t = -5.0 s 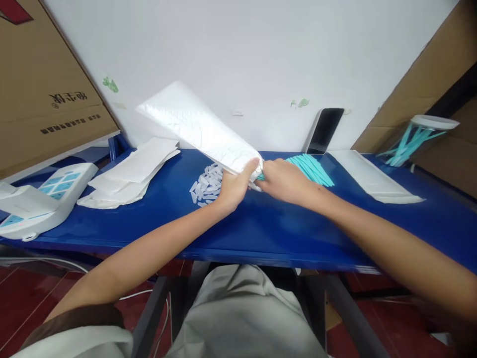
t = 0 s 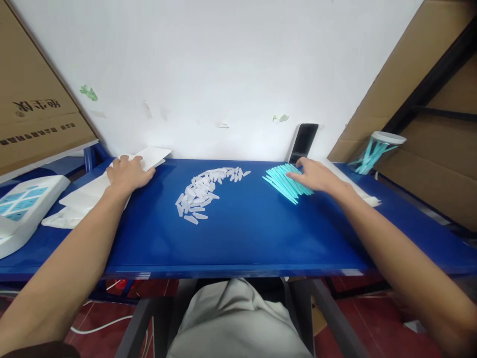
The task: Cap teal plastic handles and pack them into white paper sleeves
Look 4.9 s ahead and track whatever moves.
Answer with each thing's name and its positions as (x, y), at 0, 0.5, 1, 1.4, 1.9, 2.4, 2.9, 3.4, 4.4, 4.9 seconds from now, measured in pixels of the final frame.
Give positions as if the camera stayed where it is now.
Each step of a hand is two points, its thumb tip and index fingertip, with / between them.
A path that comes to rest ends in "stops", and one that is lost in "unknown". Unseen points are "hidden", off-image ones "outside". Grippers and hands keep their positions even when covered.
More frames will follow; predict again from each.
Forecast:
bunch of teal plastic handles: hidden hidden (293, 171) (294, 166) (242, 216) (245, 225) (244, 227) (246, 228) (252, 223) (252, 224)
left hand: (155, 168)/(141, 160) (161, 161)/(151, 174) (177, 167)/(175, 173) (181, 170)/(179, 176) (221, 205)/(211, 223) (223, 234)/(214, 250) (229, 250)/(232, 236) (233, 256)/(234, 233) (238, 256)/(232, 223) (238, 255)/(231, 223)
right hand: (287, 173)/(295, 167) (288, 178)/(299, 179) (291, 174)/(298, 176) (294, 173)/(298, 177) (249, 221)/(250, 220) (245, 234)/(244, 219) (248, 225)/(249, 224) (246, 223)/(243, 219) (250, 206)/(246, 202) (246, 217)/(246, 216)

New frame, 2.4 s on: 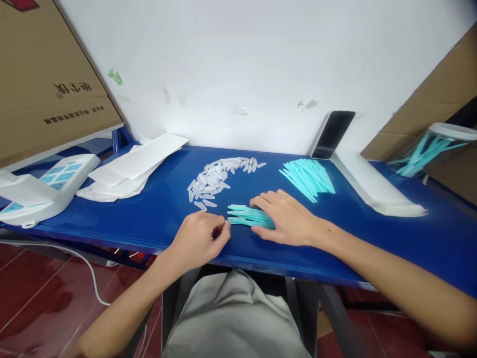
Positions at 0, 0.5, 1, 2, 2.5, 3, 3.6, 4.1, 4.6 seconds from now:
left hand: (229, 223)/(219, 238) (235, 240)/(239, 226) (238, 246)/(241, 224) (244, 247)/(240, 213) (243, 246)/(239, 213) (244, 246)/(238, 212) (240, 244)/(239, 214) (239, 247)/(244, 226) (237, 244)/(242, 225)
right hand: (253, 226)/(253, 211) (257, 217)/(258, 216) (255, 215)/(252, 211) (261, 198)/(257, 194) (256, 210)/(256, 208) (254, 213)/(250, 213) (256, 212)/(246, 212) (254, 219)/(248, 216) (254, 221)/(247, 221)

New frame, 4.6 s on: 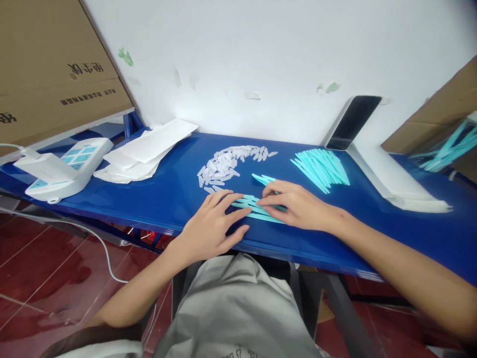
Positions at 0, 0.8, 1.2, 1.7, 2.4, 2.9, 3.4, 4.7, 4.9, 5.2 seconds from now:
left hand: (246, 228)/(250, 211) (242, 220)/(247, 206) (242, 222)/(245, 213) (244, 226)/(249, 212) (245, 226)/(250, 212) (244, 222)/(248, 209) (244, 223)/(248, 210) (236, 212)/(236, 214) (237, 213)/(237, 213) (238, 214)/(239, 211)
right hand: (264, 208)/(255, 208) (268, 211)/(253, 209) (267, 214)/(255, 213) (277, 187)/(274, 181) (275, 189)/(281, 191) (276, 186)/(282, 190) (276, 188)/(278, 192) (270, 198)/(259, 197) (266, 202)/(256, 199) (265, 205)/(255, 201)

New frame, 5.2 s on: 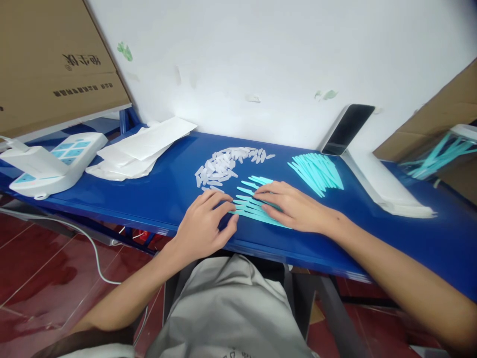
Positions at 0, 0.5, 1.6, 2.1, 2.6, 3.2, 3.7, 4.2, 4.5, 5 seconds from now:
left hand: (236, 215)/(237, 212) (240, 222)/(244, 210) stops
right hand: (262, 207)/(253, 203) (265, 201)/(255, 198) (274, 188)/(266, 185) (271, 190)/(266, 188) (271, 191)/(261, 190) (268, 195)/(258, 193) (279, 186)/(272, 185) (288, 180)/(288, 181) (277, 187)/(271, 183) (278, 185)/(268, 184)

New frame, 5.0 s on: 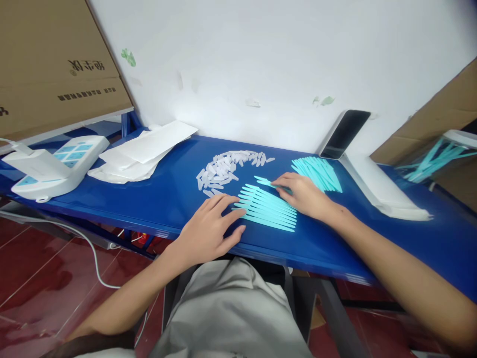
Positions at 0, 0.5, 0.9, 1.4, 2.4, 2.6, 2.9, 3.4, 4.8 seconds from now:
bunch of teal plastic handles: (268, 208) (268, 208) (268, 208) (268, 206) (269, 205) (269, 205) (269, 205) (270, 205) (260, 201)
left hand: (243, 227)/(247, 214) (244, 228)/(247, 207) (247, 229)/(247, 204) (256, 213)/(253, 193) (254, 209)/(251, 189) (254, 210)/(251, 188) (254, 209)/(250, 188) (255, 221)/(261, 195) (213, 184)/(215, 192)
right hand: (278, 188)/(268, 186) (274, 190)/(263, 185) (279, 188)/(268, 188) (278, 190)/(265, 188) (274, 191)/(262, 187) (273, 191)/(262, 188) (273, 192)/(261, 188) (273, 192)/(261, 188) (258, 221)/(248, 212)

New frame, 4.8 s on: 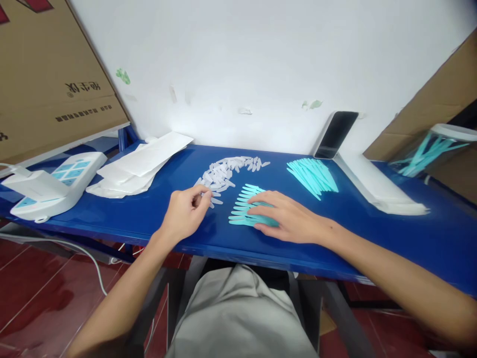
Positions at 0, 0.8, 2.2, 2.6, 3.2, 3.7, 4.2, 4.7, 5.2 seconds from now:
bunch of teal plastic handles: (257, 207) (259, 201) (262, 196) stops
teal plastic handle: (255, 224) (260, 216) (263, 210) (262, 212) (257, 220) stops
translucent plastic cap: (203, 196) (218, 206) (234, 206) (243, 211) (241, 218) stops
translucent plastic cap: hidden hidden hidden hidden (213, 194) (212, 203) (222, 207) (230, 207) (246, 211)
left hand: (211, 193)/(213, 200) (218, 206)/(223, 206) (230, 209)/(233, 208) (238, 216)/(241, 214) (212, 199)/(192, 216) (215, 207)/(213, 204) (223, 208)/(223, 206) (231, 206)/(233, 209) (242, 212)/(245, 214)
right hand: (257, 227)/(247, 218) (260, 219)/(258, 217) (264, 211)/(262, 213) (262, 215)/(258, 217) (264, 213)/(263, 216) (264, 211)/(267, 213) (265, 208)/(268, 211) (266, 207)/(261, 208) (260, 211)/(253, 211)

